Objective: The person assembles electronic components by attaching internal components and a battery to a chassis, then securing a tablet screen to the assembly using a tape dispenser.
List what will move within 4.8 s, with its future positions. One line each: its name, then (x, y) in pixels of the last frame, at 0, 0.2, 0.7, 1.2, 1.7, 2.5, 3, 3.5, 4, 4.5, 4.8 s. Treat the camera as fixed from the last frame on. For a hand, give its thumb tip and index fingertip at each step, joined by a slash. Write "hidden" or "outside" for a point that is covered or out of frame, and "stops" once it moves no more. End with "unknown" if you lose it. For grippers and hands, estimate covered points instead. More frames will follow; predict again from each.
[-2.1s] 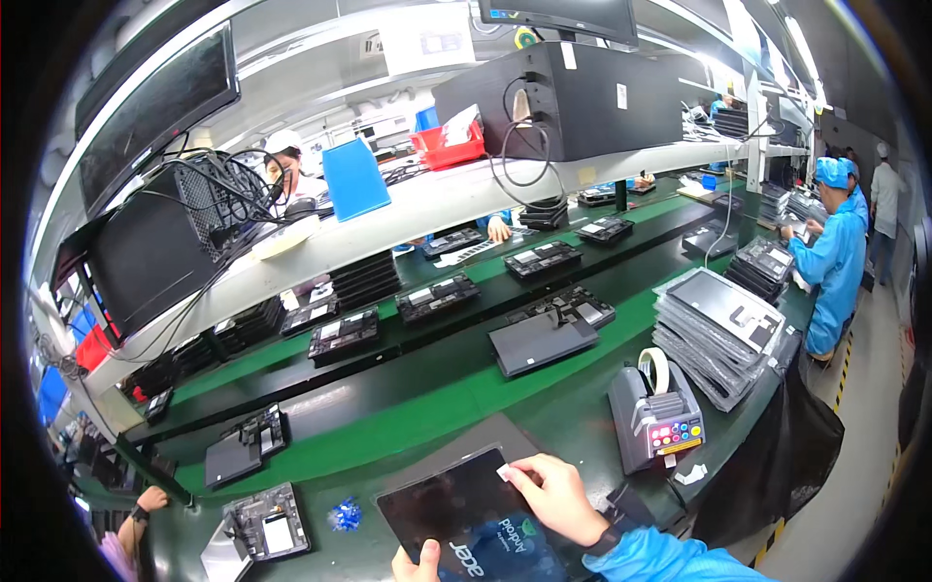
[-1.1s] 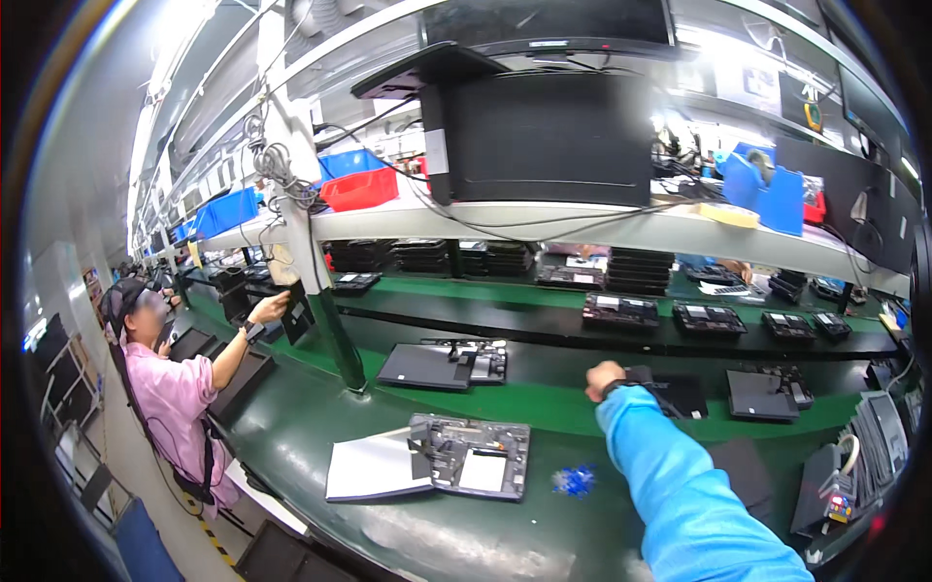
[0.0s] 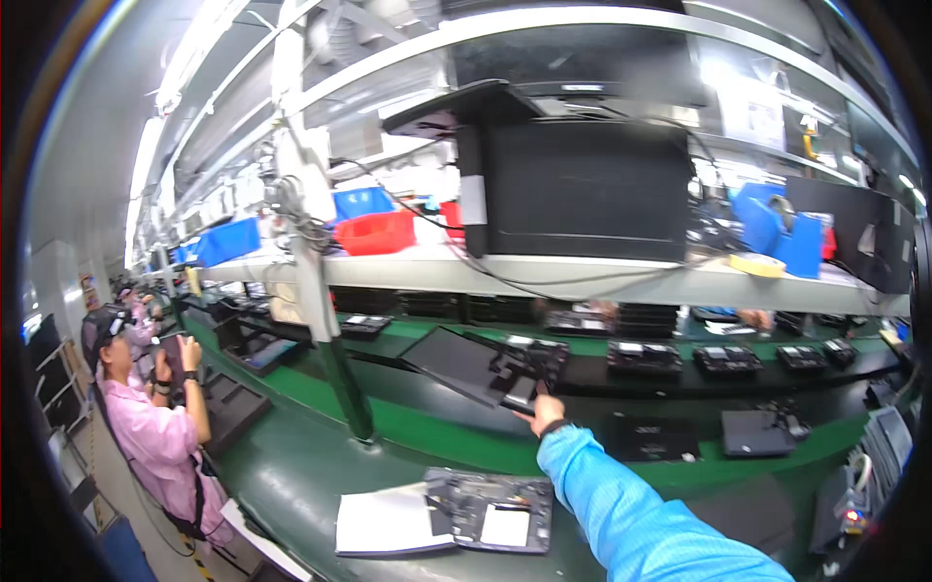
tablet screen and chassis assembly: (481, 368) (529, 371) (708, 518) (716, 540) (720, 544) (709, 549) (714, 548) (719, 547) (719, 549) (723, 549) (702, 546)
left hand: outside outside (600, 550)/(638, 543) (668, 574)/(661, 569) (683, 542)/(677, 524) (696, 524)/(685, 530) (705, 527)/(693, 525) (698, 498)/(688, 496) (583, 528)/(568, 521) (573, 512)/(570, 511) (696, 517)/(696, 508)
right hand: (541, 379)/(533, 383) (606, 369)/(595, 375) (786, 498)/(771, 509) (782, 542)/(787, 547) (779, 556)/(762, 562) (781, 557)/(764, 560) (780, 557)/(764, 560) (783, 555)/(768, 564) (784, 555)/(769, 565) (789, 554)/(774, 561) (778, 555)/(768, 565)

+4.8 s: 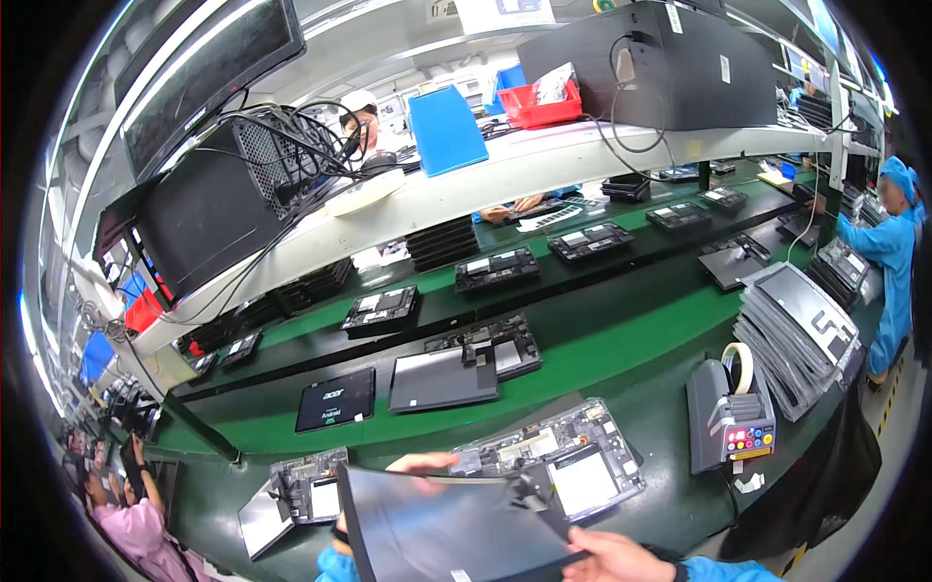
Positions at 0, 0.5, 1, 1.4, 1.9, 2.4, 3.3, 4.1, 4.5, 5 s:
tablet screen and chassis assembly: (495, 502) (549, 469) (553, 468) (559, 469) (561, 457) (551, 435) (531, 444) (548, 446) (517, 381) (494, 362)
left hand: (429, 485)/(444, 470) (565, 437)/(540, 422) (469, 479)/(466, 498) (471, 486)/(459, 498) (466, 485)/(448, 493) (460, 440)/(443, 420) (448, 447)/(434, 438) (457, 438)/(443, 431) (370, 424)/(373, 418) (358, 479)/(368, 462)
right hand: (582, 527)/(569, 539) (643, 431)/(636, 429) (620, 451)/(636, 437) (612, 449)/(633, 432) (634, 411)/(638, 411) (633, 405)/(638, 389) (539, 472)/(545, 455) (485, 434)/(484, 424) (523, 541)/(556, 534) (532, 476)/(529, 453)

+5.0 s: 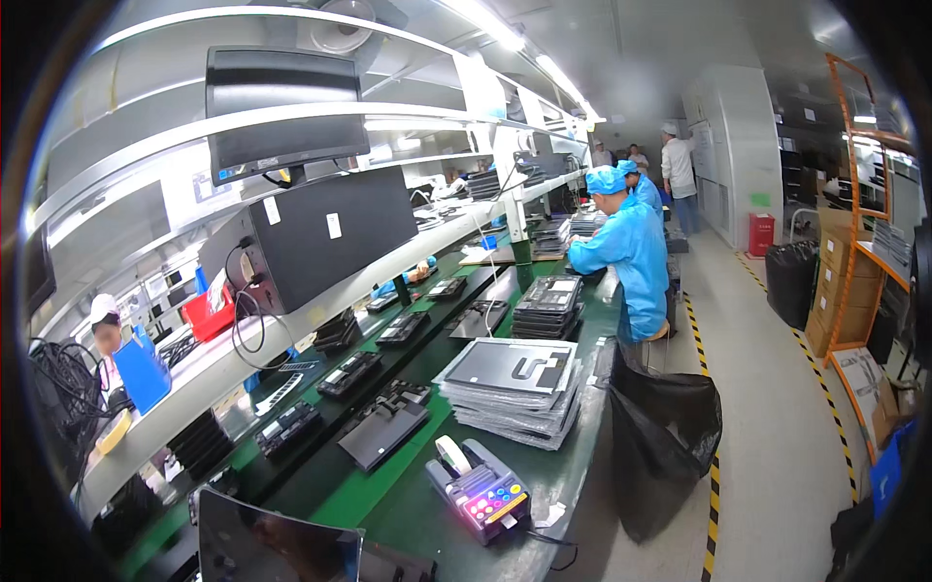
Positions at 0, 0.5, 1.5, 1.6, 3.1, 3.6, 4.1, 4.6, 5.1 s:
tablet screen and chassis assembly: (280, 544) (316, 581) outside outside outside stops
tablet screen and chassis assembly: (185, 573) (185, 573) (185, 573) (185, 573) hidden hidden (134, 563) (208, 549) (259, 565)
dark grey foam sheet: hidden hidden (343, 580) (343, 580) (343, 580) (343, 580) (343, 580) outside outside
small piece of white tape: hidden (502, 518) (421, 575) outside outside stops
right hand: outside outside/(350, 577) (442, 570)/(448, 568) outside/(415, 576) outside outside (164, 551)/(171, 556) (277, 504)/(274, 508) (349, 517)/(342, 526)

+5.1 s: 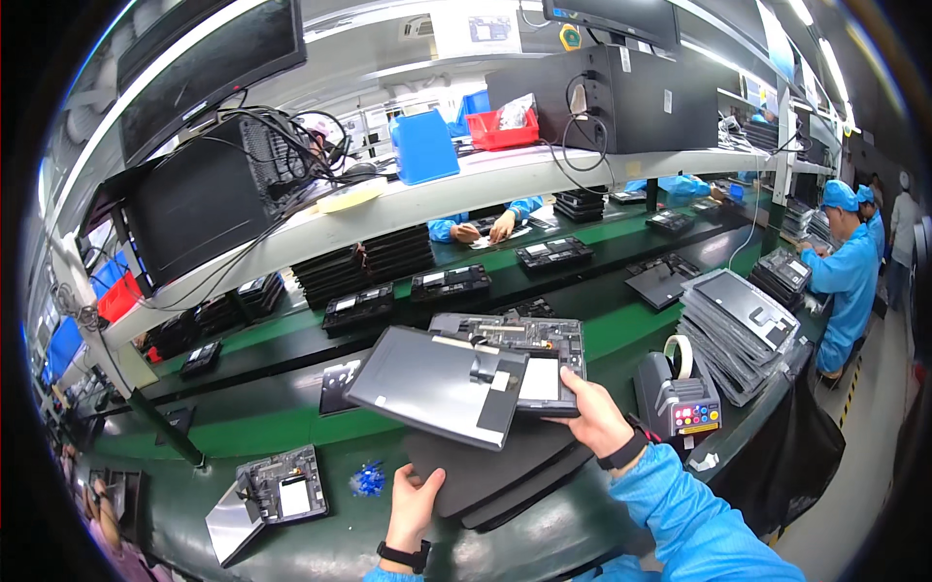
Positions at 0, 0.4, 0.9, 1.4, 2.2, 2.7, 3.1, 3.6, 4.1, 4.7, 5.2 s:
tablet screen and chassis assembly: (469, 375) (489, 440) (501, 467) (502, 473) (505, 472) (498, 464) (491, 462) (478, 476) (534, 433) (517, 443) (521, 421)
left hand: (441, 471)/(418, 466) (404, 504)/(403, 491) (411, 528)/(415, 517) (438, 478)/(434, 487) (461, 483)/(451, 479) (380, 474)/(371, 473) (380, 477)/(370, 478) (376, 477)/(385, 450) (529, 406)/(506, 406) (451, 462)/(436, 477) (444, 460)/(425, 468)
right hand: (569, 367)/(549, 374) (591, 412)/(574, 423) (570, 498)/(573, 494) (558, 499)/(552, 497) (565, 495)/(559, 492) (576, 490)/(571, 485) (575, 491)/(571, 487) (554, 482)/(535, 486) (650, 384)/(614, 388) (589, 420)/(611, 404) (594, 397)/(610, 394)

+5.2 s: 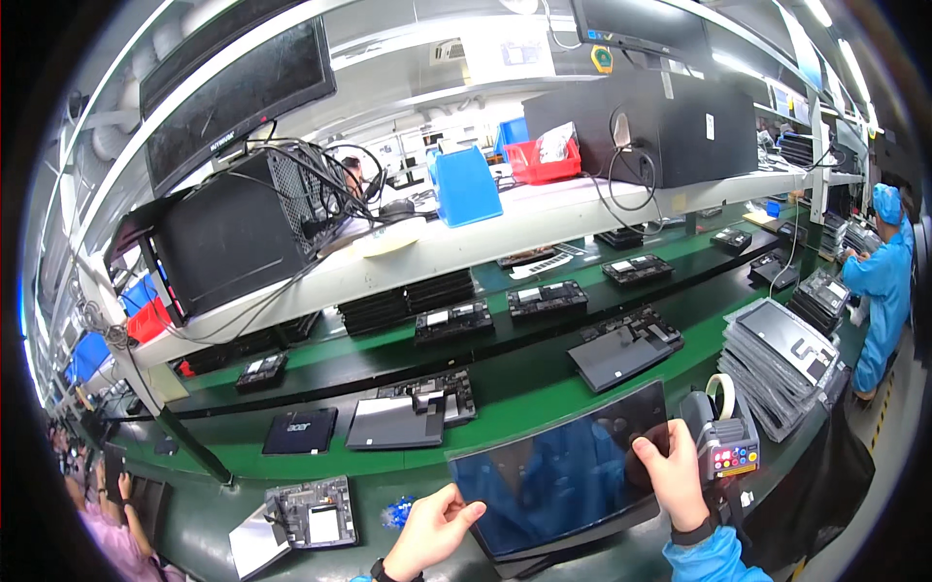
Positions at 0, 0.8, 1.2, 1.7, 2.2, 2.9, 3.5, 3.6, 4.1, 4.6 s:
tablet screen and chassis assembly: (561, 473) (553, 459) (528, 478) (540, 487) (527, 474) (545, 457) (576, 477) stops
small piece of white tape: hidden (720, 485) (577, 486) (527, 466) (488, 448) (435, 497) (496, 546) hidden hidden hidden
left hand: (480, 503)/(460, 509) (465, 464)/(445, 449) (482, 471)/(454, 456) (488, 463)/(462, 448) (479, 463)/(451, 448) (436, 514)/(423, 508) (481, 581)/(481, 566) outside/(487, 568) outside/(488, 577) outside/(493, 580)
right hand: (635, 443)/(652, 439) (723, 488)/(709, 494) (604, 482)/(613, 471) (511, 457)/(502, 444) (545, 456)/(552, 444) (576, 502)/(570, 484) (616, 505)/(610, 487) (623, 507)/(615, 490) stops

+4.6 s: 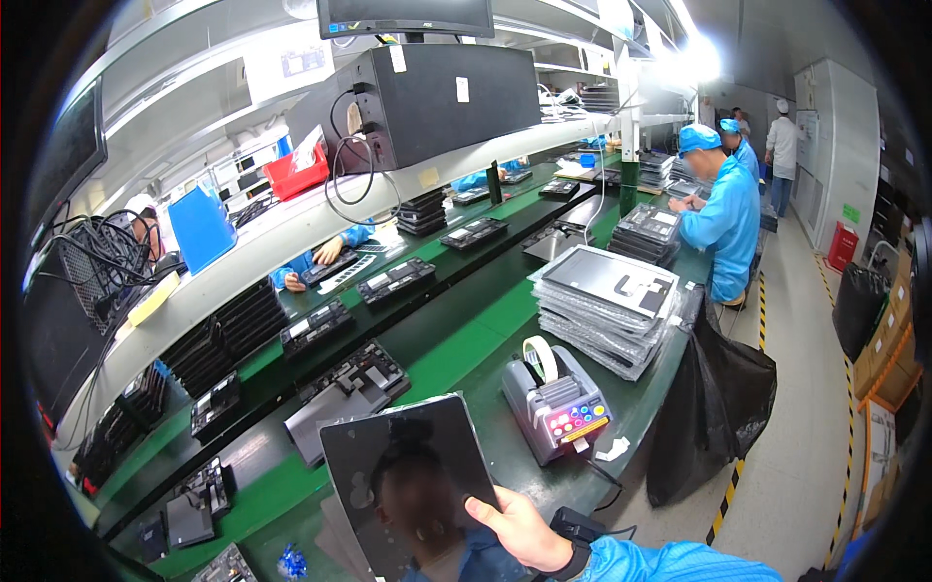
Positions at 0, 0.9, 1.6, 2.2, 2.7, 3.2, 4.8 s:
tablet screen and chassis assembly: (411, 492) (421, 500) (401, 537) (403, 546) (385, 557) (409, 352) (364, 394)
tablet screen and chassis assembly: (197, 506) (197, 506) (197, 506) (197, 506) (197, 506) (197, 506) (139, 535)
small piece of white tape: (581, 444) (581, 444) (576, 445) (431, 495) (403, 508) hidden hidden
left hand: outside outside (381, 580)/(387, 568) outside/(387, 571) outside outside outside
right hand: (467, 505)/(454, 491) (466, 495)/(454, 493) (585, 445)/(576, 452) (456, 479)/(469, 476) (407, 511)/(421, 512) (407, 339)/(406, 333) (182, 520)/(193, 525)

